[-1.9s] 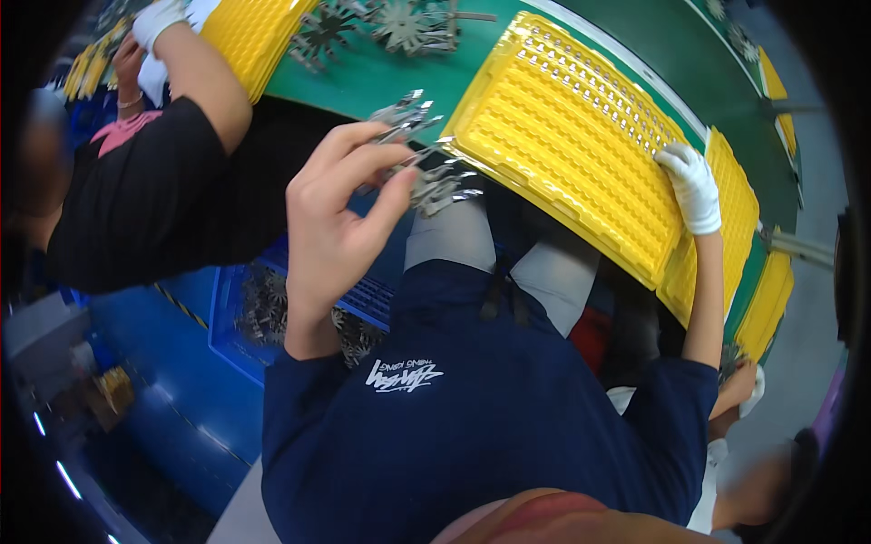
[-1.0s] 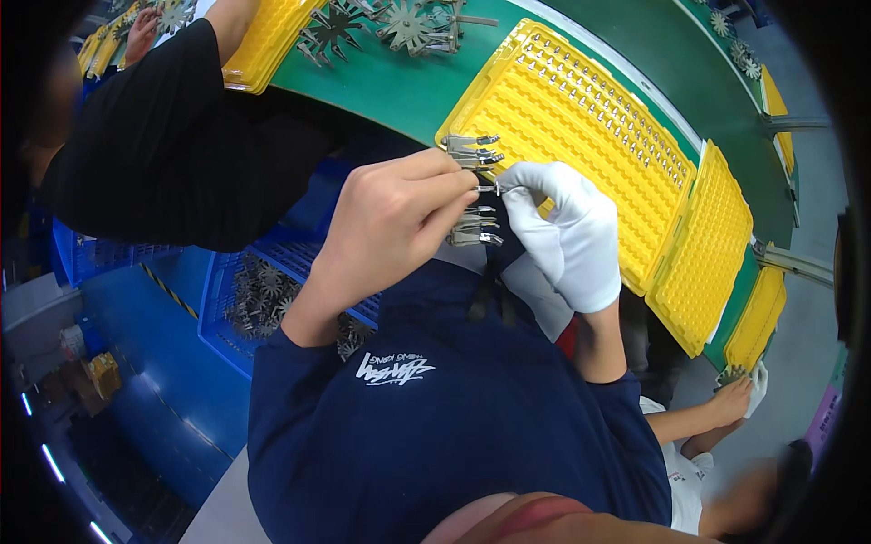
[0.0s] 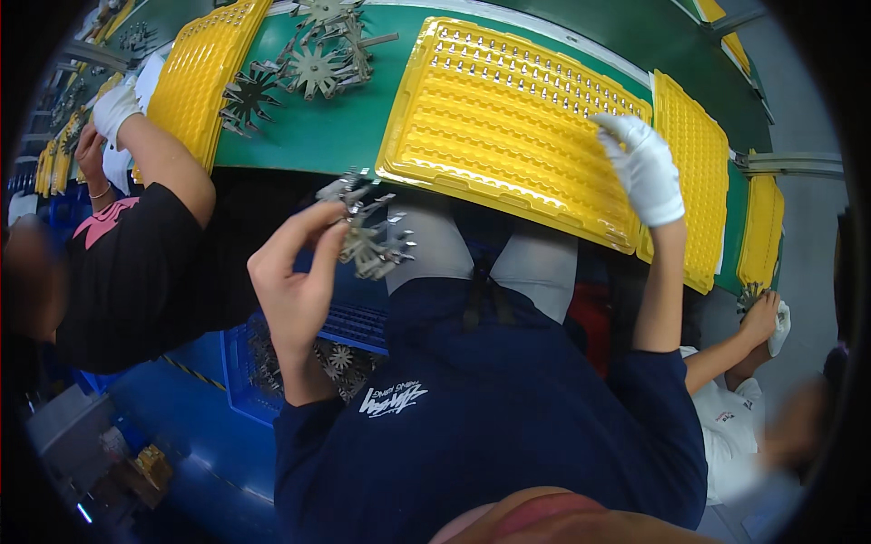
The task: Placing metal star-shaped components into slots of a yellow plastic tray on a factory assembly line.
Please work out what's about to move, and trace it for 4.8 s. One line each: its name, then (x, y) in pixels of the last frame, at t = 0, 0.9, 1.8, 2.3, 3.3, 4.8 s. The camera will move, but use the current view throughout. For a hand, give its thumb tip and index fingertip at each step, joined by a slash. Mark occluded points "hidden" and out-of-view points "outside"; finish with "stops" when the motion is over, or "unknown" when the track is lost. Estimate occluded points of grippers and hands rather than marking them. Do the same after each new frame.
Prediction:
star-shaped metal fixture with prongs: (365, 227) (311, 220) (333, 218) (357, 196) outside outside
left hand: (339, 227)/(335, 209) (289, 224)/(280, 213) (316, 230)/(312, 219) (342, 202)/(339, 187) outside (346, 363)/(337, 367)
right hand: (604, 136)/(597, 121) (613, 108)/(604, 98) (360, 197)/(346, 184) (364, 181)/(352, 167) (574, 168)/(572, 154) (605, 117)/(604, 93)

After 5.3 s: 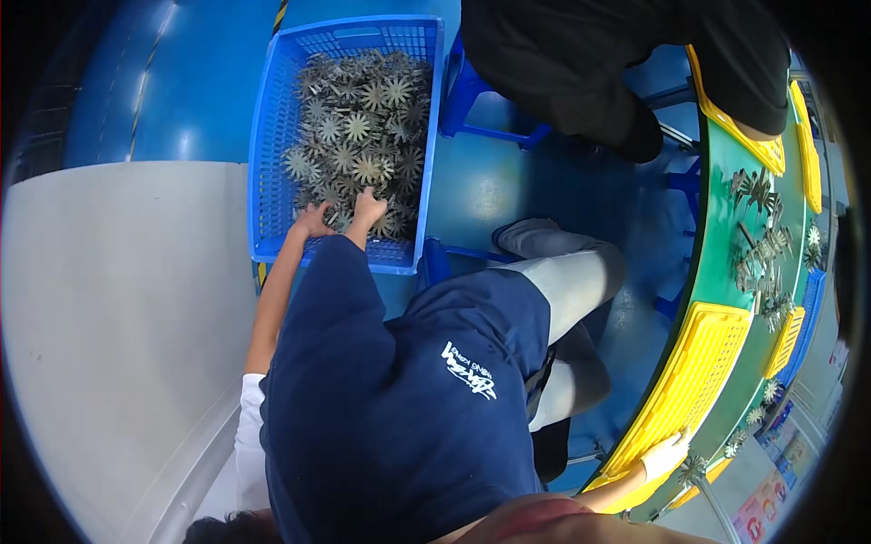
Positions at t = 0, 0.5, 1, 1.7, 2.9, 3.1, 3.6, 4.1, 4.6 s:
star-shaped metal fixture with prongs: hidden hidden hidden hidden (677, 410) (674, 409) (703, 372) (715, 329) (718, 312)
left hand: (384, 200)/(370, 188) (392, 160)/(381, 150) (381, 153)/(382, 146) (350, 148)/(350, 144) (669, 422)/(708, 406) (669, 406)/(708, 409) (709, 355)/(721, 357) (713, 320)/(722, 316) (718, 310)/(728, 302)
right hand: (679, 435)/(686, 429) (683, 444)/(689, 438) (668, 441)/(674, 434) (663, 431)/(671, 424) (682, 408)/(684, 373) (680, 402)/(678, 371) (678, 425)/(690, 410) (664, 422)/(668, 416) (666, 424)/(676, 411)

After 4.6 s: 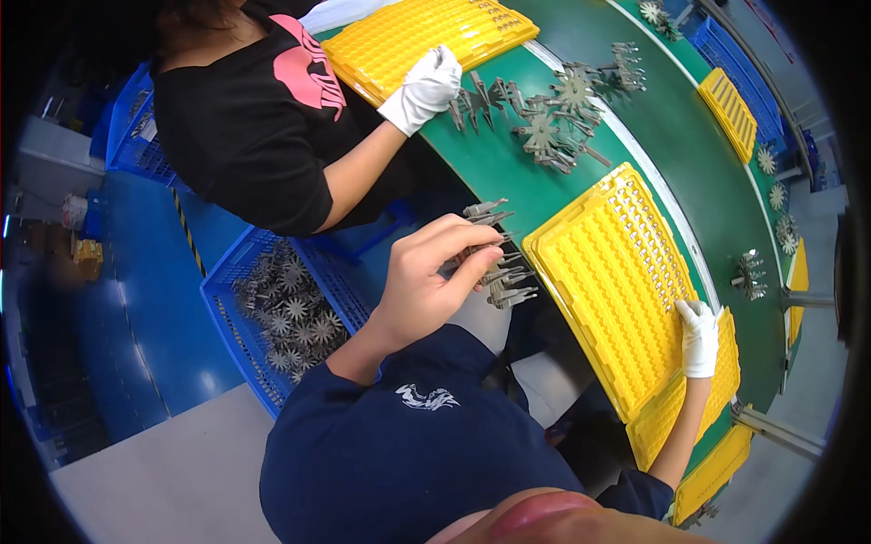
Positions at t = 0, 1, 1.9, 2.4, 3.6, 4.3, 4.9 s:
star-shaped metal fixture with prongs: (495, 256) (472, 246) (438, 222) (476, 233) (477, 237) (448, 245) (460, 228)
small shiny metal clip: hidden hidden (661, 304) (512, 231) (491, 233) hidden hidden
left hand: (494, 255)/(497, 239) (469, 244)/(470, 231) (427, 221)/(431, 205) (471, 239)/(475, 223) (472, 243)/(474, 229) (423, 257)/(414, 206) (452, 250)/(451, 236)
right hand: (682, 320)/(678, 303) (685, 323)/(680, 313) (656, 302)/(661, 293) (520, 245)/(523, 226) (510, 240)/(509, 226) (602, 300)/(609, 285) (674, 325)/(669, 312)

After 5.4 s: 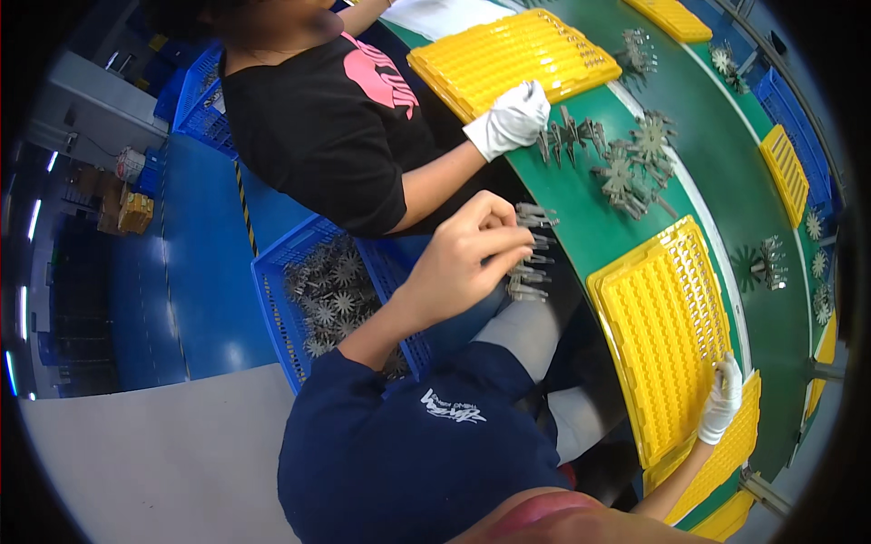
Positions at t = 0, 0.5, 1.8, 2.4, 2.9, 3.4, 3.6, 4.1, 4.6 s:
star-shaped metal fixture with prongs: (528, 253) (546, 273) (532, 272) (512, 245) (496, 230) (509, 232) (512, 232) (565, 288) (576, 315)
left hand: (524, 257)/(524, 244) (538, 268)/(544, 256) (528, 282)/(529, 249) (496, 242)/(501, 234) (474, 220)/(479, 210) (501, 232)/(502, 215) (503, 229)/(506, 216) (548, 291)/(559, 279) (566, 326)/(577, 318)
right hand: (719, 373)/(722, 364) (590, 296)/(598, 286) (612, 328)/(619, 312) (652, 368)/(659, 355) (699, 362)/(699, 348) (704, 363)/(702, 352) (707, 360)/(706, 349) (659, 369)/(664, 368) (591, 336)/(600, 325)

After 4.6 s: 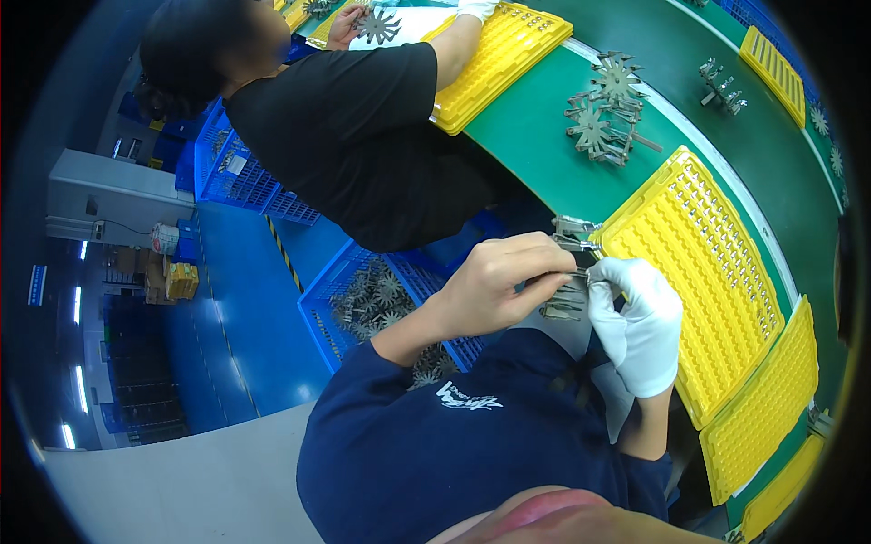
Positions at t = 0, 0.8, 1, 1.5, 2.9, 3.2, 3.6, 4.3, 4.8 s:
star-shaped metal fixture with prongs: (569, 268) (557, 247) (558, 242) (515, 213) (508, 228) (517, 229) (539, 243) (548, 247) (559, 257)
small shiny metal clip: hidden hidden hidden hidden hidden (712, 291) (564, 238) (570, 243) hidden
left hand: (562, 281)/(569, 271) (551, 254)/(560, 246) (552, 251)/(560, 240) (521, 241)/(516, 221) (501, 224)/(502, 214) (508, 226)/(510, 217) (532, 244)/(535, 233) (543, 252)/(548, 242) (552, 262)/(558, 252)
right hand: (594, 288)/(596, 272) (575, 259)/(576, 237) (578, 248)/(578, 233) (674, 285)/(676, 270) (749, 292)/(747, 278) (714, 295)/(718, 288) (574, 249)/(575, 234) (578, 253)/(578, 236) (571, 263)/(572, 244)

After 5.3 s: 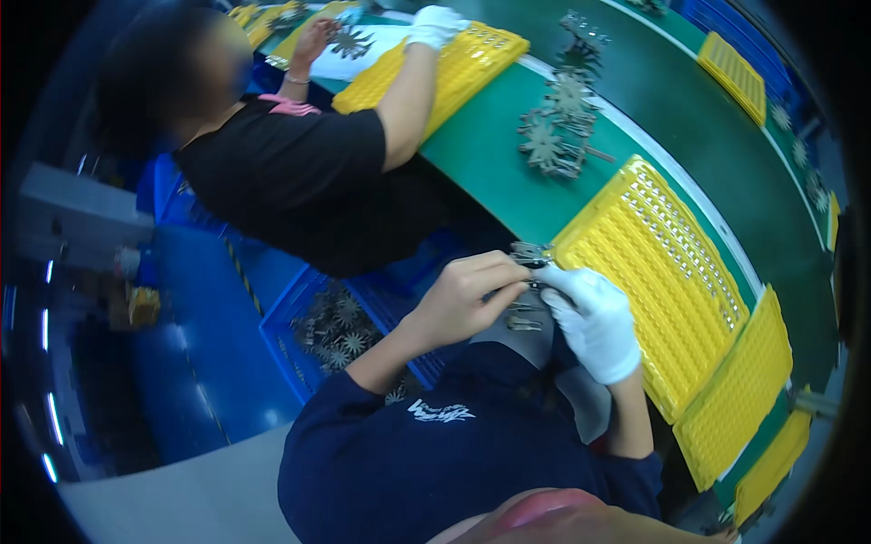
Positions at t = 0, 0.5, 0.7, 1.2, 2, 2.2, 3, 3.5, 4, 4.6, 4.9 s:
star-shaped metal fixture with prongs: (528, 286) (480, 255) (487, 252) (488, 266) (486, 257) (487, 258) (493, 256) (486, 255) (497, 268) (468, 244) (462, 248)
left hand: (519, 289)/(525, 278) (472, 257)/(478, 250) (478, 263)/(482, 241) (483, 282)/(481, 262) (475, 258)/(475, 247) (475, 257)/(476, 247) (480, 252)/(485, 241) (483, 260)/(484, 250) (474, 261)/(480, 250) (463, 275)/(457, 250) (462, 261)/(459, 249)
right hand: (546, 299)/(542, 277) (685, 309)/(685, 294) (691, 302)/(692, 284) (700, 306)/(698, 291) (687, 286)/(681, 278) (691, 282)/(686, 276) (517, 253)/(514, 240) (513, 257)/(508, 238) (524, 275)/(524, 258) (692, 277)/(687, 267) (693, 265)/(688, 258)

